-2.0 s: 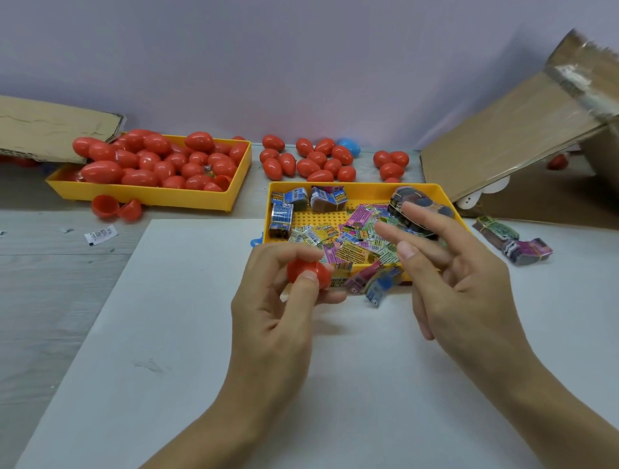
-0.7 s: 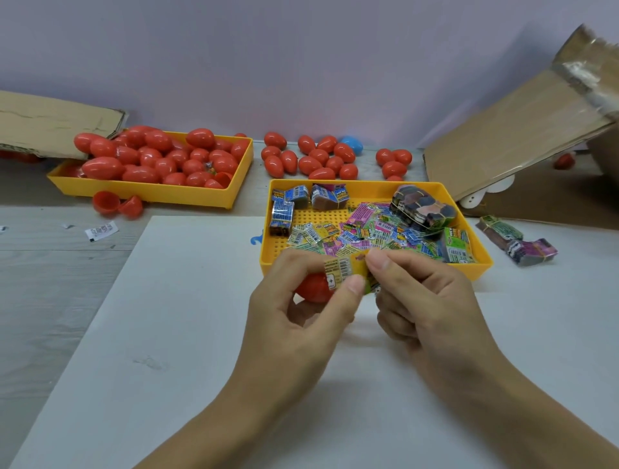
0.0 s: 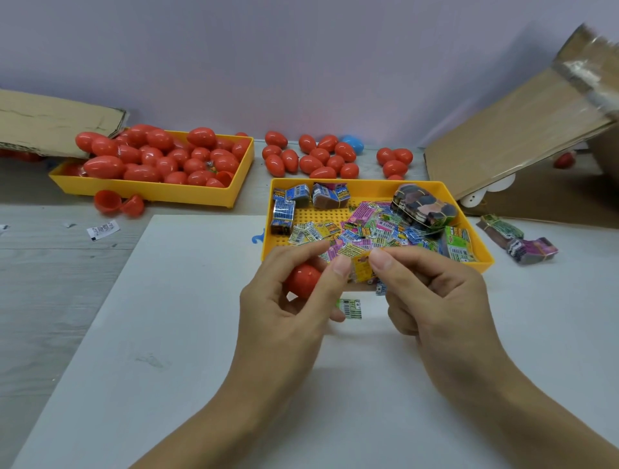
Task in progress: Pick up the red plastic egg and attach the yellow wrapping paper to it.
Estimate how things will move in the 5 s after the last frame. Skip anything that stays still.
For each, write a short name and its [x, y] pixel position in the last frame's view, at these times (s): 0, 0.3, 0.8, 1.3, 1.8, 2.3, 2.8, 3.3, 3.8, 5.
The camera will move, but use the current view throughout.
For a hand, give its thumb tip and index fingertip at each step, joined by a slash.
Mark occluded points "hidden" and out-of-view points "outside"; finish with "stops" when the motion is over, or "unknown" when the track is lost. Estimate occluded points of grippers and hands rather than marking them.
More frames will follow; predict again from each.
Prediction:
red plastic egg: [304, 280] [310, 288] [307, 289] [318, 296] [305, 289] [306, 293] [313, 283] [326, 266] [334, 268] [336, 269]
yellow printed wrapper sleeve: [357, 261] [354, 260] [348, 264] [361, 273] [363, 276] [356, 267] [359, 270] stops
left hand: [354, 264]/[343, 244] [346, 271]/[355, 274] [354, 276]/[348, 275] [360, 292]/[364, 279] [352, 275]/[349, 273] [355, 280]/[350, 277] [336, 290]/[349, 244] [346, 273]/[318, 226] [350, 281]/[348, 256] [347, 282]/[343, 251]
right hand: [378, 258]/[359, 261] [364, 263]/[361, 254] [368, 282]/[357, 257] [377, 283]/[360, 285] [373, 274]/[357, 290] [362, 280]/[345, 297] [368, 277]/[360, 276] [367, 269]/[360, 274] [375, 271]/[364, 276] [383, 257]/[370, 271]

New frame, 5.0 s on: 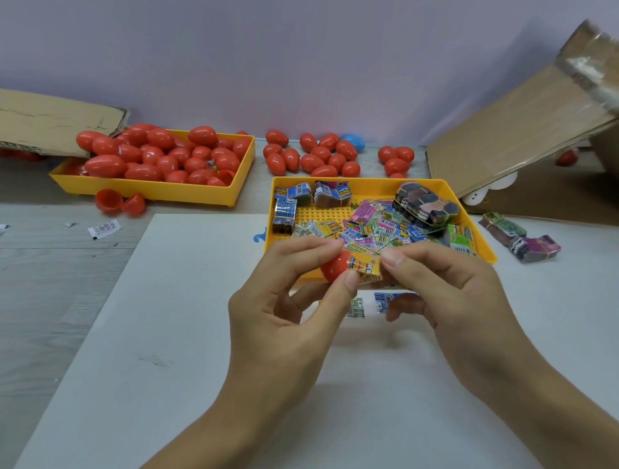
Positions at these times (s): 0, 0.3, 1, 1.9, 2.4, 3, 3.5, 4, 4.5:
red plastic egg: [339, 267] [357, 276] [362, 275] [373, 277] [368, 286] [357, 284] [359, 276] [359, 269] [564, 101]
yellow printed wrapper sleeve: [365, 268] [381, 280] [384, 278] [387, 281] [380, 288] [352, 284] [360, 275] [363, 270] [562, 105]
left hand: [350, 281]/[346, 249] [364, 290]/[362, 244] [364, 291]/[351, 251] [369, 298]/[358, 251] [378, 308]/[372, 244] [348, 271]/[360, 254] [347, 284]/[350, 252] [359, 294]/[337, 226] [365, 292]/[360, 261]
right hand: [386, 255]/[373, 269] [375, 258]/[363, 274] [395, 250]/[349, 259] [389, 262]/[356, 260] [373, 264]/[347, 281] [366, 305]/[358, 269] [362, 299]/[362, 261] [382, 265]/[360, 265] [574, 127]/[618, 77]

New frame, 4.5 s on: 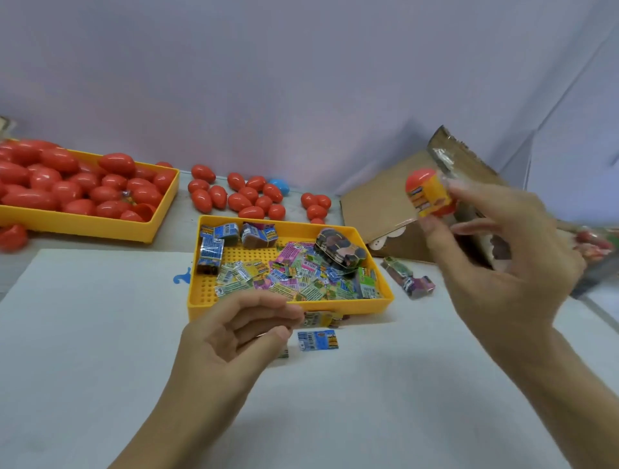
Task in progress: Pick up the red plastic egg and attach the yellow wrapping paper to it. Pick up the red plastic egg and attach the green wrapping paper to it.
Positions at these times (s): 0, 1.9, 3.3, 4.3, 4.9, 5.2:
red plastic egg: [112, 209] hidden [346, 280] [284, 331] [281, 308] [283, 317]
blue printed wrapper sleeve: [318, 339] [336, 338] hidden hidden hidden hidden
left hand: [293, 334]/[289, 305] [114, 191]/[109, 195] [351, 290]/[345, 268] [305, 358]/[293, 308] [279, 321]/[280, 291] [296, 341]/[285, 292]
right hand: [437, 210]/[457, 184] [296, 324]/[291, 328] [297, 325]/[293, 330] [304, 312]/[287, 326] [313, 308]/[293, 303] [303, 322]/[291, 318]

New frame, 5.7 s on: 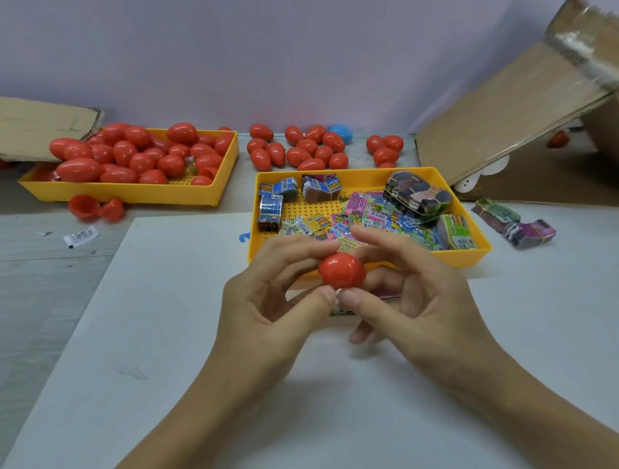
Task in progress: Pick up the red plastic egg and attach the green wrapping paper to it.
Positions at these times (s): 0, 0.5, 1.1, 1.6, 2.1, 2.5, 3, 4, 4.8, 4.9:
red plastic egg: [341, 271] [339, 290] [336, 274] [338, 261] [292, 254] [300, 284] [296, 295] [292, 291] [306, 280] [318, 275]
green printed wrapper sleeve: [339, 308] [339, 308] [339, 308] [339, 308] [321, 328] [340, 276] [347, 276] [353, 283] [368, 287] [360, 295]
left hand: [336, 290]/[339, 250] [348, 307]/[304, 214] [332, 257]/[330, 264] [341, 286]/[330, 239] [312, 262]/[291, 236] [307, 278]/[322, 281] [342, 283]/[338, 293] [342, 289]/[336, 299] [318, 291]/[315, 237] [332, 285]/[322, 245]
right hand: [344, 299]/[342, 230] [355, 263]/[350, 245] [353, 286]/[356, 242] [373, 264]/[362, 254] [336, 333]/[333, 327] [361, 290]/[372, 318] [361, 274]/[352, 279] [354, 299]/[350, 291] [361, 287]/[359, 271] [359, 295]/[350, 277]

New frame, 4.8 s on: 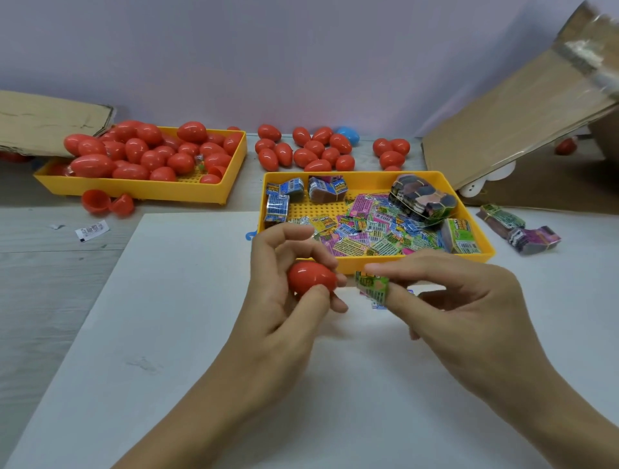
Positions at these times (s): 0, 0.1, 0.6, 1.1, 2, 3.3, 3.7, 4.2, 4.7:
red plastic egg: [311, 278] [323, 274] [342, 279] [342, 282] [340, 276] [341, 286] [341, 297] [337, 301] [335, 302]
green printed wrapper sleeve: [372, 287] [364, 294] [376, 291] [375, 298] [375, 289] [377, 294] [376, 290] [378, 294] [372, 306]
left hand: [322, 289]/[321, 237] [337, 284]/[328, 245] [358, 297]/[365, 252] [363, 302]/[360, 249] [357, 292]/[355, 242] [353, 290]/[357, 255] [345, 295]/[358, 274] [341, 295]/[359, 277] [349, 304]/[359, 286]
right hand: [365, 287]/[363, 271] [363, 295]/[354, 277] [375, 291]/[371, 284] [375, 294]/[367, 285] [383, 284]/[366, 274] [379, 286]/[377, 304] [378, 287]/[362, 276] [374, 290]/[374, 290] [373, 293]/[361, 286]

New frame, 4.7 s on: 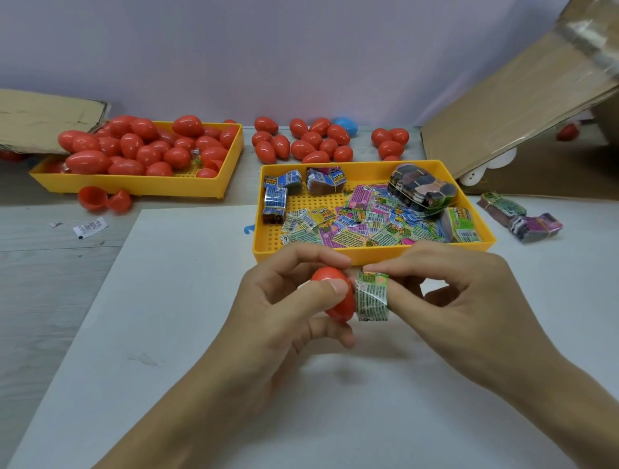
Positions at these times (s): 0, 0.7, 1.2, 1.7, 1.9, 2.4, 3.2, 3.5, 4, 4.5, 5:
red plastic egg: [334, 293] [339, 283] [344, 286] [337, 276] [340, 269] [343, 270] [368, 271] [373, 281] [370, 278] [370, 280] [358, 289]
green printed wrapper sleeve: [371, 296] [380, 293] [376, 295] [365, 289] [366, 278] [370, 277] [389, 278] [394, 287] [386, 285] [384, 288] [370, 288]
left hand: [348, 295]/[358, 276] [346, 288]/[363, 251] [350, 294]/[367, 249] [347, 287]/[352, 248] [344, 280]/[346, 240] [347, 280]/[344, 236] [365, 298]/[363, 239] [367, 302]/[364, 244] [372, 299]/[360, 241] [369, 299]/[360, 247] [354, 270]/[368, 269]
right hand: [372, 284]/[361, 277] [389, 273]/[375, 258] [386, 272]/[368, 262] [374, 286]/[355, 248] [375, 279]/[380, 269] [407, 248]/[351, 260] [397, 261]/[360, 257] [392, 263]/[354, 265] [392, 267]/[356, 268] [390, 266]/[355, 264] [353, 314]/[357, 239]

